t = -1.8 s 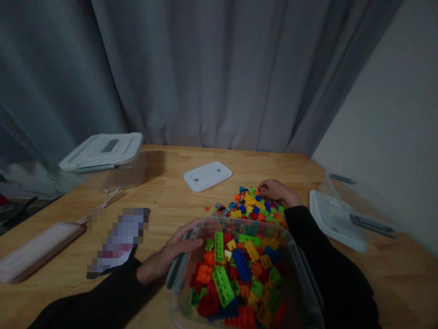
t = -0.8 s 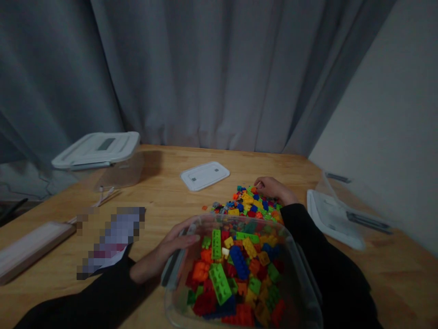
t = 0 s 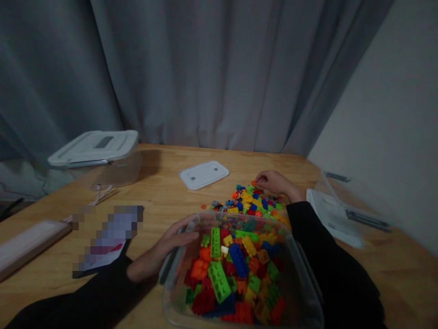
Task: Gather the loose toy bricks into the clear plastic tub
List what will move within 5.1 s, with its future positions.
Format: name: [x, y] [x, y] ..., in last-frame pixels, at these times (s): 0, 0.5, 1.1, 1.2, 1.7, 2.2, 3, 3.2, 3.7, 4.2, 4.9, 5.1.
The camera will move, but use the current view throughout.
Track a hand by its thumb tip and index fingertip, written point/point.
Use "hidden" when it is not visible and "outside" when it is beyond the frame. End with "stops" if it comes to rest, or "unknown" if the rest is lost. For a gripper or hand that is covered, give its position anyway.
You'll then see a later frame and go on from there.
orange toy brick: [255, 184] [252, 178] [232, 208] [230, 213] [231, 224] [231, 232] stops
right hand: [259, 184]/[256, 184] [259, 182]/[255, 180] [241, 210]/[236, 209] [239, 216]/[234, 216] [237, 225]/[233, 225] [240, 222]/[237, 227] [264, 186]/[261, 187] [261, 192]/[261, 193] [257, 193]/[263, 196] stops

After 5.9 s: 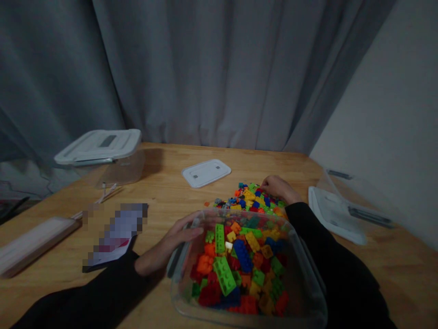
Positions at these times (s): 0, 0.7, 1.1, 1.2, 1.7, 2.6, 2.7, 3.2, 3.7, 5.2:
red toy brick: hidden [254, 183] [238, 199] [233, 209] [230, 232] [225, 232] stops
right hand: [263, 189]/[267, 194] [257, 181]/[257, 183] [241, 195]/[239, 197] [236, 205]/[234, 207] [228, 229]/[226, 228] [226, 227]/[225, 227] [226, 226]/[225, 225] [255, 173]/[255, 175] [263, 190]/[261, 189] [267, 193]/[262, 193]

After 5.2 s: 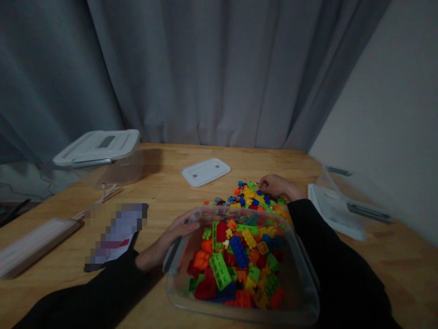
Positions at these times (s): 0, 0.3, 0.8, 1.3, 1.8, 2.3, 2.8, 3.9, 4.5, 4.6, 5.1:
blue toy brick: hidden [260, 193] [260, 190] [258, 182] [256, 197] [257, 209] [265, 225] [262, 229] stops
right hand: [266, 191]/[260, 191] [265, 191]/[261, 191] [265, 188]/[260, 187] [264, 180]/[260, 180] [261, 191]/[254, 189] [262, 206]/[254, 203] [270, 217]/[266, 219] [262, 213]/[259, 206] [264, 161]/[262, 159] [262, 164]/[259, 164] [257, 180]/[250, 177]

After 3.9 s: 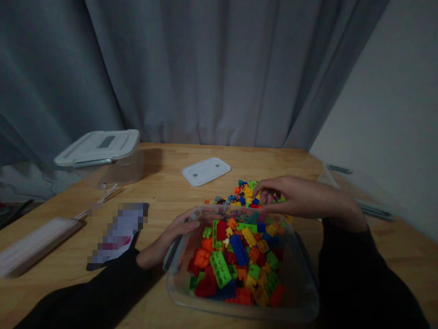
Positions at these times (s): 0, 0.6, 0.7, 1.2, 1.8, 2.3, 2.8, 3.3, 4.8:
right hand: [261, 212]/[258, 204] [264, 159]/[261, 158] [262, 163]/[259, 162] [257, 178]/[250, 176] [259, 184]/[253, 182] [259, 184]/[253, 182] [261, 185]/[255, 182] [262, 185]/[255, 180] [265, 185]/[258, 185]

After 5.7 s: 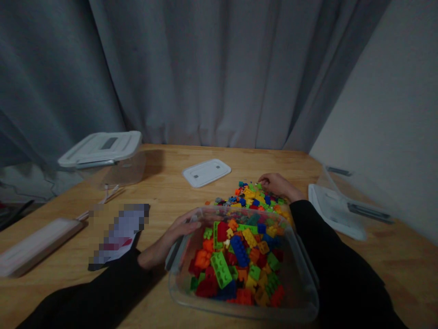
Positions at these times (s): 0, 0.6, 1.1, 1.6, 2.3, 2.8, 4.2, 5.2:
lime green toy brick: hidden hidden hidden hidden [261, 184] [240, 213] [243, 280] [243, 280]
right hand: [266, 184]/[259, 184] [258, 177]/[255, 174] [266, 188]/[260, 186] [267, 195]/[260, 193] [266, 187]/[260, 182] [249, 217]/[236, 202] [271, 169]/[270, 166] [282, 193]/[280, 193]

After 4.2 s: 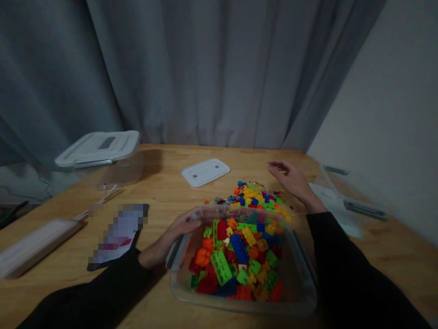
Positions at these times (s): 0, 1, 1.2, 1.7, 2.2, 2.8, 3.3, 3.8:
left hand: [202, 222]/[213, 212] [204, 224]/[215, 216] [203, 222]/[213, 215] [203, 223]/[215, 210] [206, 226]/[220, 216] [207, 228]/[223, 209] [207, 228]/[221, 216] [201, 227]/[215, 212]
right hand: [271, 168]/[269, 165] [281, 192]/[279, 192] [279, 193]/[279, 194] [280, 193]/[280, 192] [282, 192]/[281, 191] [277, 195]/[283, 195] [279, 195]/[284, 195] [276, 197]/[282, 197]

